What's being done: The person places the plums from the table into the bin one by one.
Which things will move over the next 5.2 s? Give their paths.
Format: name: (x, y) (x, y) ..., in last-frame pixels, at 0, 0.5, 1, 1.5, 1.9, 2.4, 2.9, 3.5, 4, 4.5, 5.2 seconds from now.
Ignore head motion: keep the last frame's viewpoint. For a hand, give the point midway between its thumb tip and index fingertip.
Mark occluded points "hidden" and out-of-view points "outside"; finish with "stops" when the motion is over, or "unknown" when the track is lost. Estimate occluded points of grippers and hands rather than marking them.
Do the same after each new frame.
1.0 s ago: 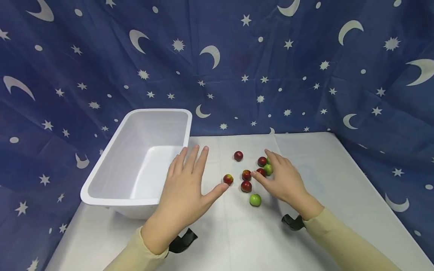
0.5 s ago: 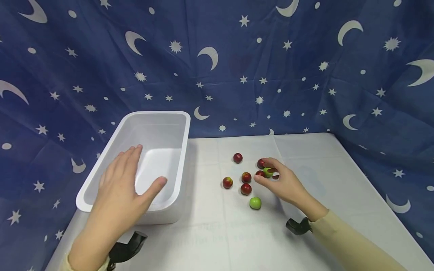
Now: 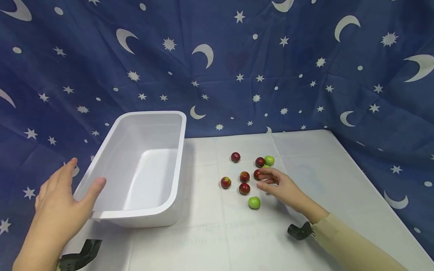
white plastic bin: (134, 168) (134, 168) (138, 166) (146, 165) stops
green plum: (254, 202) (254, 202) (254, 202) (254, 202) (255, 202) (255, 201) (258, 193) (254, 169) (232, 152) (204, 140) (156, 139)
left hand: (89, 170) (85, 176) (90, 176) (99, 176) (100, 181) (102, 189) stops
right hand: (257, 177) (259, 184) (255, 194) (253, 199) (252, 201) (253, 201) (257, 193) (252, 170) (231, 154) (203, 141) (155, 140)

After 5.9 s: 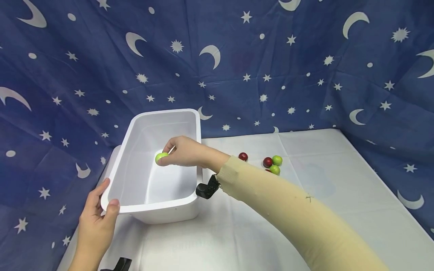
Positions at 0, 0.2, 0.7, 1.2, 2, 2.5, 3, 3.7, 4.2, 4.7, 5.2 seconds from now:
green plum: (162, 159) (162, 160) (162, 161) (162, 169) hidden hidden hidden hidden hidden hidden hidden
red plum: (253, 189) (253, 189) (253, 189) (253, 189) (253, 189) (253, 189) (252, 189) (253, 190) (253, 195) (247, 175) (225, 145)
right hand: (161, 160) (161, 162) (162, 165) (163, 167) (219, 148) (246, 176) (251, 186) (252, 191) (250, 195) (246, 176) (224, 146)

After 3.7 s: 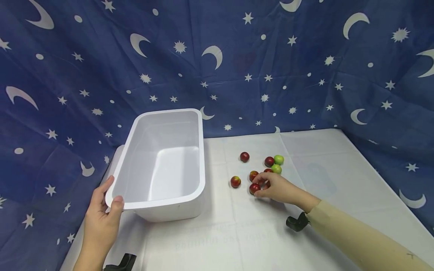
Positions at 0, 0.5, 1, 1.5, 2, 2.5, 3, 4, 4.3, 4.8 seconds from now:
red plum: (255, 189) (254, 193) (249, 173) (227, 143) (187, 122) (162, 128) (163, 153) (189, 182) stops
right hand: (253, 190) (252, 194) (247, 175) (226, 144) (190, 124) (161, 128) (161, 154) (188, 132) (213, 133) (237, 143)

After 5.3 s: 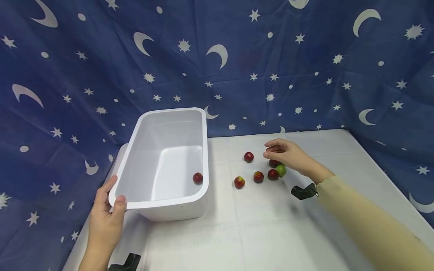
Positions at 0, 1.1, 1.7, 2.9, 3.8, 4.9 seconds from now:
green plum: hidden (283, 161) (283, 161) (283, 145) (234, 129) (161, 142)
right hand: (263, 150) (284, 160) (283, 159) (282, 145) (233, 131) (160, 144)

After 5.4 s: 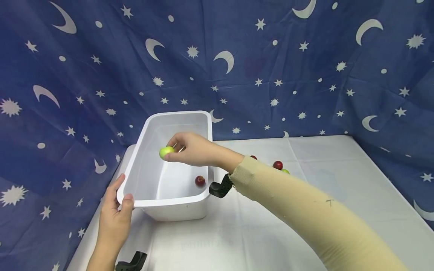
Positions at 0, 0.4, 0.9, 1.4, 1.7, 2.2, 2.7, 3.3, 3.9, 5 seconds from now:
green plum: (167, 154) (177, 159) (177, 164) (184, 175) (188, 182) (195, 195) stops
right hand: (166, 155) (176, 161) (178, 163) (194, 148) (222, 142) (249, 154) (261, 167) (262, 178) (262, 178) (252, 183)

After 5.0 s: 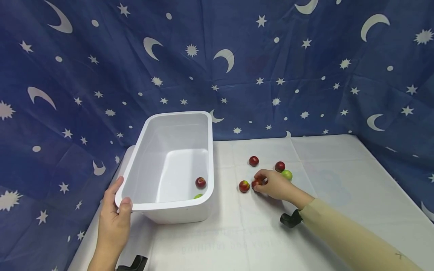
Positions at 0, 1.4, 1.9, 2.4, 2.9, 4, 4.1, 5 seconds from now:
red plum: (257, 184) (252, 165) (252, 162) (251, 159) (250, 155) (211, 135) (203, 136) (181, 155)
right hand: (254, 184) (248, 166) (248, 162) (247, 158) (246, 155) (209, 133) (202, 134) (181, 154)

